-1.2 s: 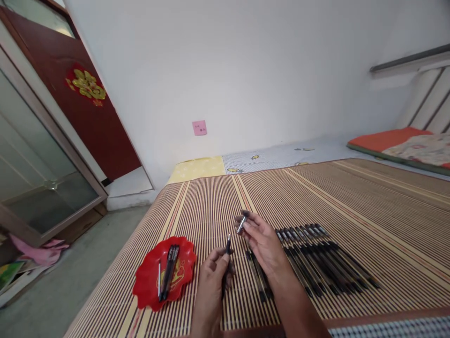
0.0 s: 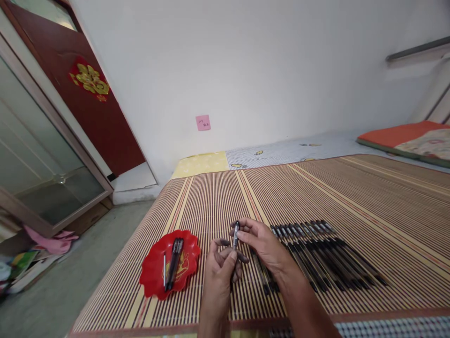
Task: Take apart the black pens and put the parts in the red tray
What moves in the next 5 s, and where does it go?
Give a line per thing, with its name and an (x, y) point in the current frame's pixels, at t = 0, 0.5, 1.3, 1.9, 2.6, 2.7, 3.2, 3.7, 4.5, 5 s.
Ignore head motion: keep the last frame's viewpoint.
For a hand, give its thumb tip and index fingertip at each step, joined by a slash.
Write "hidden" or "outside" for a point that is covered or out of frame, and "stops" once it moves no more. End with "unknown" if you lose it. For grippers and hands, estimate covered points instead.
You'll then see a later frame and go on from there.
black pen: (233, 252) (233, 250) (207, 250) (155, 267) (174, 258) (174, 258) (175, 256) (174, 256) (176, 256) (173, 263)
clear and black pen cap: (236, 234) (236, 232) (209, 232) (156, 245) (176, 248) stops
left hand: (239, 249)/(228, 244) (240, 248)/(231, 247) (220, 246)/(215, 246) (161, 256)/(159, 258) (175, 258)/(173, 259) (176, 258)/(173, 259) (179, 259)/(169, 253) (179, 257)/(169, 252) (176, 264)/(169, 259) (171, 258)/(165, 259)
right hand: (235, 233)/(234, 228) (267, 207)/(262, 198) (215, 241)/(216, 244) (236, 226)/(236, 227) (242, 223)/(240, 227) (242, 223)/(240, 227) (241, 225)/(240, 229) (242, 224)/(240, 227) (248, 220)/(245, 223) (252, 219)/(249, 222)

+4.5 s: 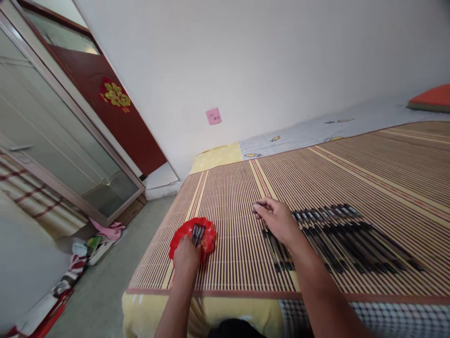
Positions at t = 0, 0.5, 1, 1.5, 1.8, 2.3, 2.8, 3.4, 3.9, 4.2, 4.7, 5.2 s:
black pen: (270, 248) (270, 248) (270, 248) (270, 248) (270, 248) (270, 248) (270, 248) (270, 243) (265, 244) (257, 241) (250, 240) (245, 234)
clear and black pen cap: (264, 220) (264, 220) (264, 220) (264, 220) (264, 220) (264, 220) (264, 220) (264, 219) (264, 233) (254, 231) (249, 231) (253, 217)
thin pen ink refill: hidden hidden (188, 246) (181, 234) (211, 226) (257, 244) (257, 236) (253, 228) (250, 229) (248, 228) (244, 227) (239, 225)
left hand: (197, 244)/(191, 240) (193, 240)/(188, 241) (185, 242)/(186, 246) (186, 231)/(184, 234) (211, 221)/(209, 222) (267, 247)/(259, 243) (262, 246)/(255, 235) (264, 238)/(253, 229) (261, 239)/(250, 230) (258, 244)/(254, 242) (251, 242)/(248, 242) (253, 230)/(252, 234)
right hand: (254, 205)/(253, 208) (258, 203)/(256, 207) (257, 203)/(256, 207) (265, 199)/(263, 201) (282, 192)/(278, 193) (274, 205)/(271, 208) (274, 206)/(272, 211) (273, 209)/(270, 212) (274, 207)/(270, 210) (272, 208)/(270, 211) (269, 209)/(267, 213) (254, 211)/(253, 216)

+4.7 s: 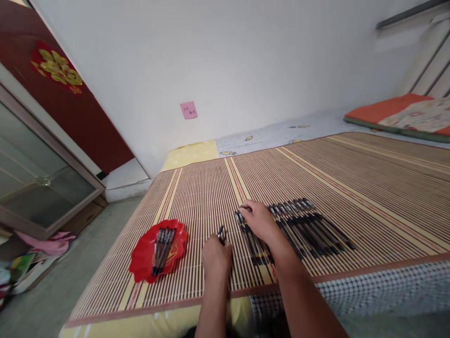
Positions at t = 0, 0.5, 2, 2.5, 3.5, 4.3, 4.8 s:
black pen: (223, 241) (215, 237) (222, 243) (226, 243) (223, 245) stops
clear and black pen cap: (221, 231) (223, 217) hidden hidden hidden hidden hidden
thin pen ink refill: (216, 228) (212, 227) (244, 201) (243, 206) hidden hidden hidden
left hand: (224, 242)/(221, 243) (225, 231)/(224, 235) (229, 233)/(237, 233) (233, 235)/(233, 238) (228, 231)/(231, 232) stops
right hand: (241, 208)/(239, 212) (227, 211)/(225, 216) (255, 183)/(255, 185) (250, 189)/(247, 187) (232, 209)/(224, 208) (231, 214)/(226, 213) (230, 213)/(224, 214)

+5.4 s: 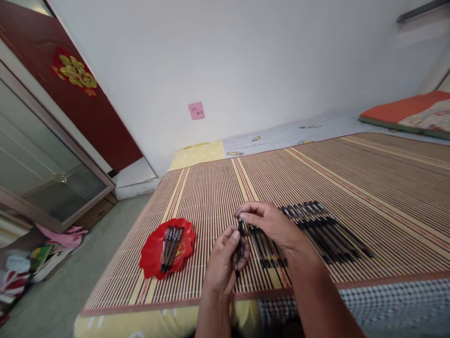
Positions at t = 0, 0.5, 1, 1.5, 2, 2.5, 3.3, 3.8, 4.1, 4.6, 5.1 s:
black pen: (238, 246) (238, 246) (237, 245) (215, 243) (210, 242) (211, 243) (227, 241) (227, 240) (227, 242) (228, 238) (213, 235)
clear and black pen cap: hidden hidden hidden (244, 220) (227, 226) (224, 232) (234, 208) (227, 218) (226, 224) (227, 218) (209, 220)
left hand: (240, 230)/(242, 232) (241, 230)/(241, 231) (240, 230)/(240, 231) (215, 225)/(214, 228) (210, 225)/(210, 230) (211, 227)/(210, 228) (231, 230)/(235, 232) (234, 235)/(231, 228) (234, 233)/(228, 226) (230, 230)/(232, 230) (215, 234)/(216, 234)
right hand: (239, 215)/(237, 216) (238, 213)/(238, 217) (238, 214)/(237, 217) (253, 221)/(241, 214) (243, 217)/(236, 212) (233, 234)/(225, 232) (238, 202)/(236, 198) (231, 214)/(230, 211) (230, 214)/(233, 214) (234, 209)/(229, 208) (234, 211)/(232, 210)

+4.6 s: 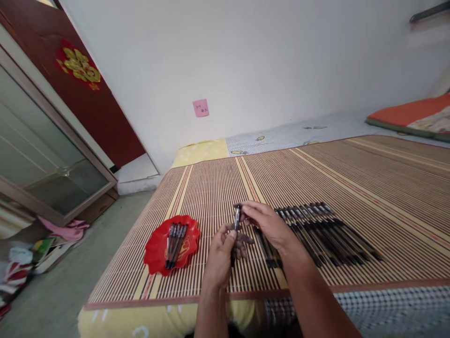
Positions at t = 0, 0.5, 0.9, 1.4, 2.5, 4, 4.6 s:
black pen: (234, 237) (215, 234) (163, 248) (168, 243) (171, 244) (174, 242) (174, 241)
clear and black pen cap: (238, 216) (219, 217) (167, 233) (171, 234) (172, 234) stops
left hand: (236, 229)/(237, 229) (221, 232)/(221, 232) (167, 241)/(166, 243) (173, 242)/(172, 241) (166, 251)/(163, 253) (177, 251)/(173, 249) (178, 246)/(172, 242)

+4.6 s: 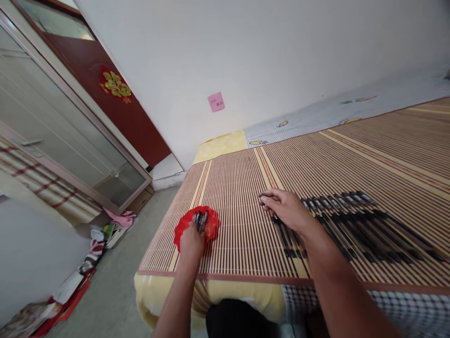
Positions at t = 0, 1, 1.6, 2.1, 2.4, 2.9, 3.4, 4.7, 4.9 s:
black pen: (281, 236) (281, 236) (281, 236) (281, 236) (281, 236) (281, 236) (281, 236) (260, 230) (253, 230)
left hand: (202, 231)/(197, 228) (194, 238)/(195, 240) (196, 236)/(195, 238) (197, 232)/(198, 231) (211, 220)/(209, 226) (245, 215)/(241, 221) (277, 231)/(262, 216) (258, 233)/(253, 222) (249, 232)/(245, 223)
right hand: (261, 198)/(259, 198) (264, 196)/(261, 196) (264, 197)/(262, 196) (264, 197)/(262, 197) (278, 183)/(274, 183) (312, 171)/(311, 173) (305, 173)/(305, 174) (304, 173)/(303, 174) (300, 175)/(300, 175)

